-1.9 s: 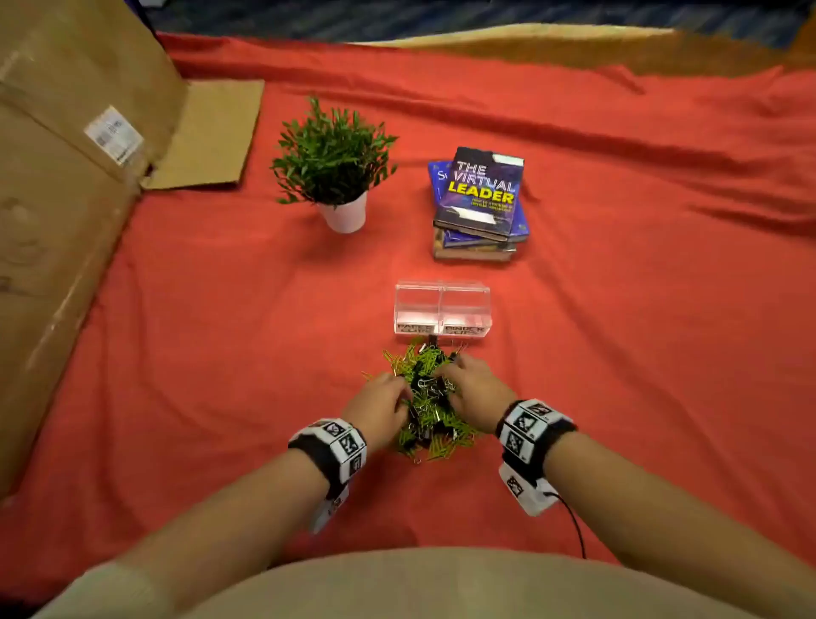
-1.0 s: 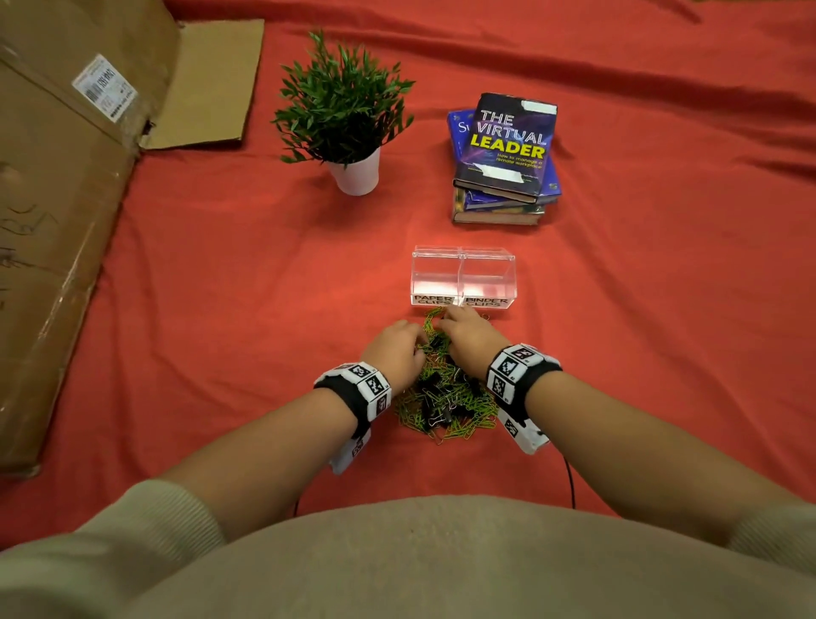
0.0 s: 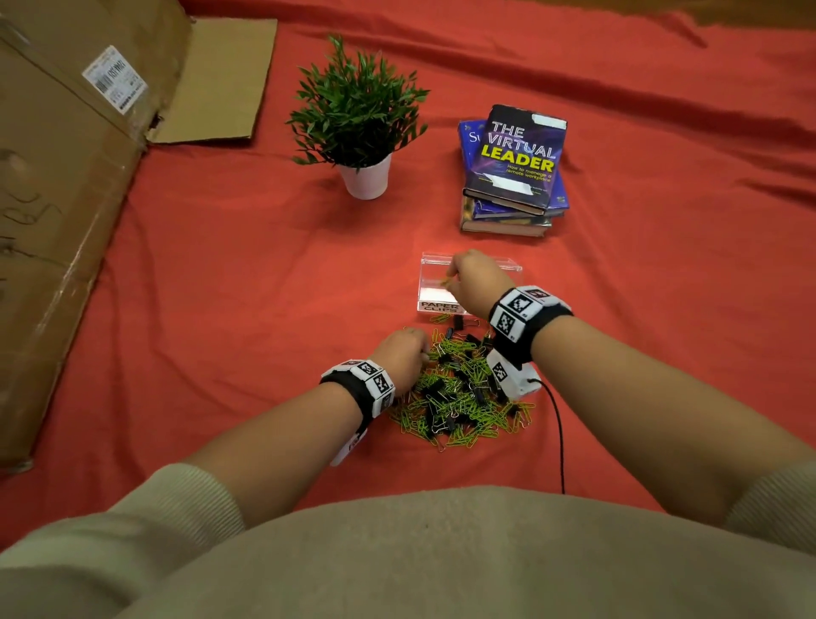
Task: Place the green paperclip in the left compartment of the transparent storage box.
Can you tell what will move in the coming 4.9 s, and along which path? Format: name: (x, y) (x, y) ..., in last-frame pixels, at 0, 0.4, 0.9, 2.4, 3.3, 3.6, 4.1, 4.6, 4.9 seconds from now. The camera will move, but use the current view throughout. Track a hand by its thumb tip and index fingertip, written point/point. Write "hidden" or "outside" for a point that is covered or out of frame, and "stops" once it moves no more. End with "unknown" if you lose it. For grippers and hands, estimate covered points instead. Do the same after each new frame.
second bunch of green paperclips: hidden hidden hidden hidden hidden hidden (418, 349) (442, 268) hidden
third bunch of green paperclips: hidden hidden hidden hidden hidden hidden hidden (459, 345) (473, 309)
left hand: (421, 353)/(423, 353) (436, 284)/(436, 286) (434, 310)/(436, 308) (424, 376)/(415, 352) (423, 376)/(419, 364) (427, 380)/(428, 364) (418, 353)/(421, 346) (446, 275)/(445, 268) (444, 277)/(450, 269)
right hand: (451, 282)/(453, 276) (465, 345)/(456, 339) (466, 352)/(465, 344) (455, 369)/(447, 349) (444, 386)/(437, 362) (453, 390)/(443, 364) (454, 388)/(449, 379) (455, 357)/(459, 361) (469, 310)/(471, 313)

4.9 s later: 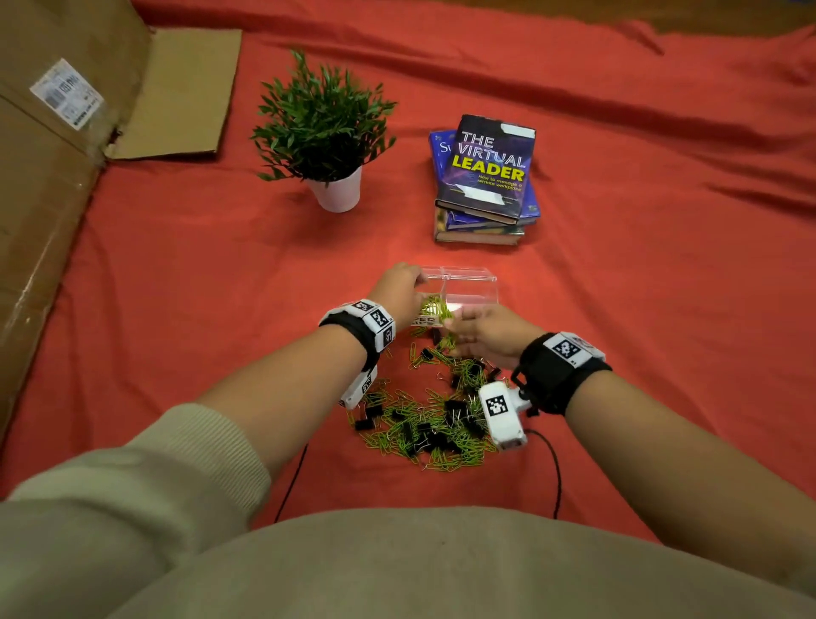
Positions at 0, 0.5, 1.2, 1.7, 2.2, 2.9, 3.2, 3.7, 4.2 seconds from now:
third bunch of green paperclips: (447, 324) (408, 282) hidden hidden hidden hidden hidden hidden hidden
left hand: (419, 291)/(424, 283) (379, 363)/(393, 346) (361, 350)/(372, 344) (357, 376)/(369, 366) (366, 380)/(370, 371) (351, 350)/(364, 341) (349, 355)/(348, 370) (388, 384)/(383, 374) (380, 382)/(385, 381)
right hand: (444, 325)/(446, 329) (416, 290)/(417, 285) (450, 361)/(438, 348) (448, 352)/(436, 355) (427, 364)/(414, 357) (441, 340)/(428, 348) (420, 370)/(415, 366) (415, 413)/(410, 404) (418, 355)/(418, 353)

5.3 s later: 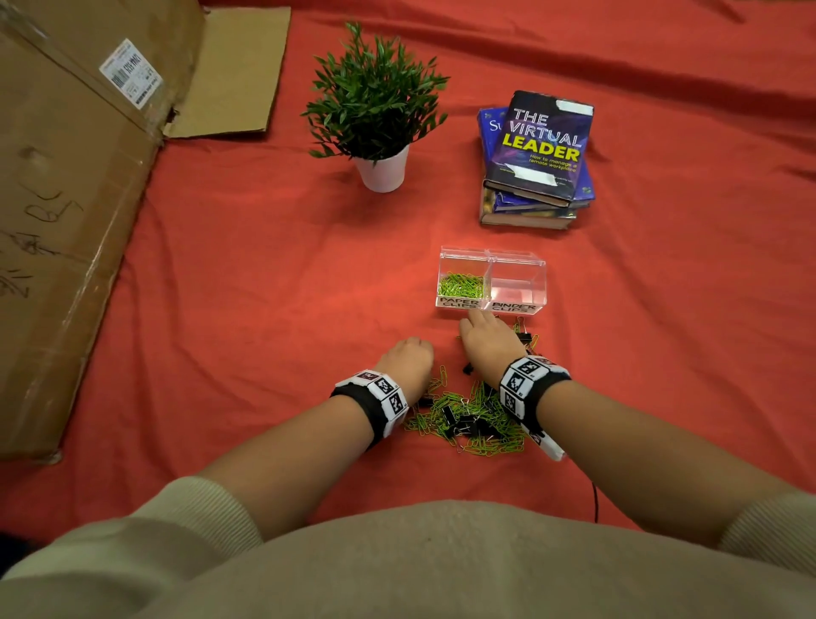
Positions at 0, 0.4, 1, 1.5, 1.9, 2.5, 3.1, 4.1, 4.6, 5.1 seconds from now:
sixth bunch of green paperclips: hidden (461, 344) (463, 325) (465, 309) (467, 296) hidden hidden hidden hidden hidden
left hand: (417, 361)/(420, 351) (417, 359)/(421, 351) (381, 340)/(393, 352) (395, 382)/(394, 371) (395, 367)/(391, 368) (424, 302)/(427, 308) (466, 270)/(476, 269) (409, 367)/(413, 361) (393, 350)/(403, 357) (387, 399)/(394, 389)
right hand: (479, 340)/(466, 323) (469, 338)/(456, 339) (428, 385)/(431, 366) (457, 387)/(438, 373) (466, 288)/(466, 292) (448, 373)/(441, 375) (459, 390)/(461, 379) (481, 357)/(467, 360) (454, 369)/(453, 362) (435, 389)/(431, 376)

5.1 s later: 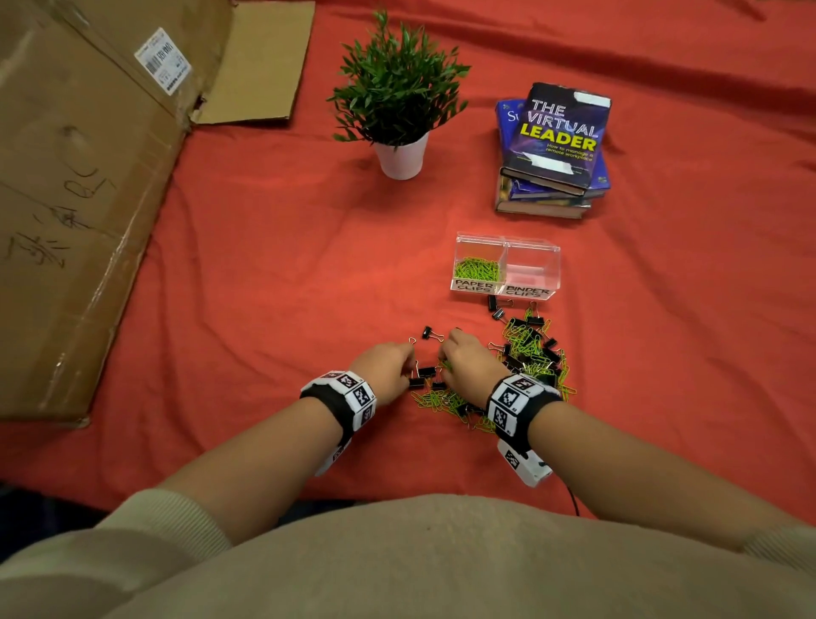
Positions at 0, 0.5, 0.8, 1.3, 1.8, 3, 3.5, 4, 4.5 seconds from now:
left hand: (402, 375)/(409, 367) (397, 375)/(397, 376) (405, 364)/(401, 369) (471, 258)/(470, 263) (458, 282)/(461, 286) (431, 372)/(423, 361) (420, 366)/(421, 357) (417, 364)/(413, 355) (403, 360)/(414, 352)
right hand: (449, 368)/(445, 356) (454, 359)/(454, 360) (486, 258)/(486, 254) (505, 269)/(493, 268) (498, 375)/(486, 367) (450, 372)/(449, 358) (468, 343)/(456, 343) (433, 372)/(447, 362) (444, 406)/(435, 384)

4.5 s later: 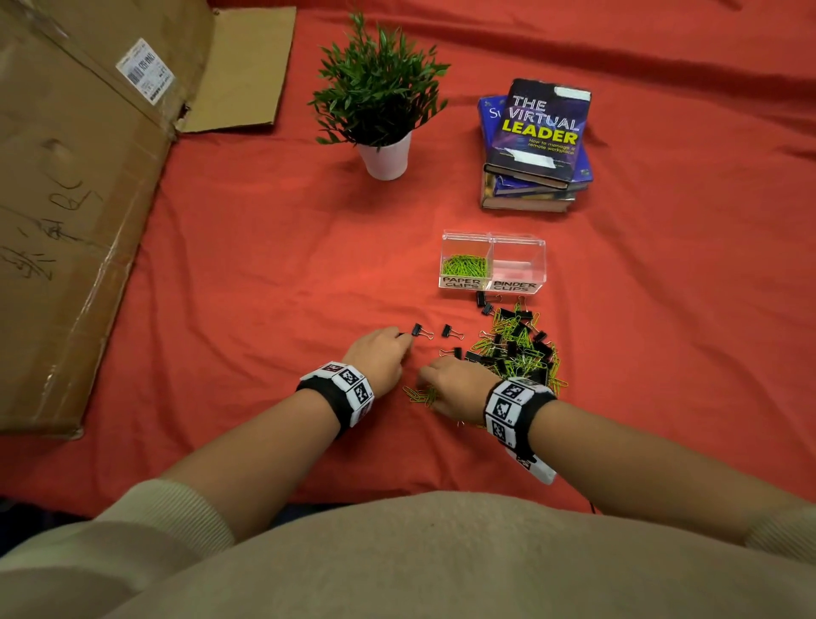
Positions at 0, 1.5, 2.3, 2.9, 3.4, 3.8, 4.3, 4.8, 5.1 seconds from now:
eighth bunch of green paperclips: hidden (461, 357) (497, 356) (522, 355) hidden hidden hidden hidden hidden
black binder clip: hidden (405, 331) (415, 312) stops
left hand: (393, 359)/(404, 351) (393, 335)/(389, 339) (405, 337)/(389, 334) (405, 342)/(401, 347) (448, 352)/(454, 368) (465, 415)/(458, 376) (443, 383)/(440, 367) (449, 386)/(451, 374) (445, 382)/(446, 372)
right hand: (435, 403)/(426, 381) (453, 335)/(449, 346) (423, 387)/(424, 379) (519, 341)/(502, 346) (489, 397)/(490, 389) (497, 382)/(474, 359) (488, 377)/(484, 371) (474, 386)/(475, 378) (475, 380)/(479, 379)

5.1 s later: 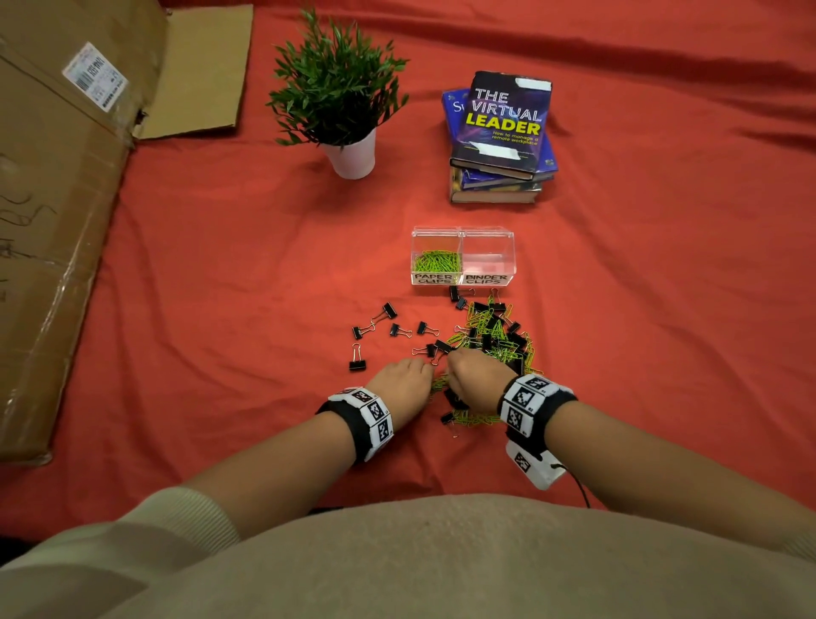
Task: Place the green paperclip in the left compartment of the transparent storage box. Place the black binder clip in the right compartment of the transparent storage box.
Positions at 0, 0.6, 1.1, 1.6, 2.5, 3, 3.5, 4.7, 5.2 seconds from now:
ninth bunch of green paperclips: hidden (413, 348) (439, 253) hidden hidden hidden hidden hidden hidden
left hand: (423, 379)/(423, 369) (415, 353)/(407, 354) (431, 254)/(428, 250) (439, 279)/(439, 276) (418, 386)/(420, 378) (424, 384)/(429, 376) (421, 380)/(426, 370) (427, 383)/(420, 374) (435, 351)/(443, 353)
right hand: (452, 375)/(456, 374) (437, 247)/(443, 260) (475, 264)/(464, 268) (464, 353)/(450, 351) (452, 378)/(449, 379) (504, 350)/(493, 356) (469, 372)/(470, 372) (483, 369)/(482, 360) (517, 349)/(502, 339)

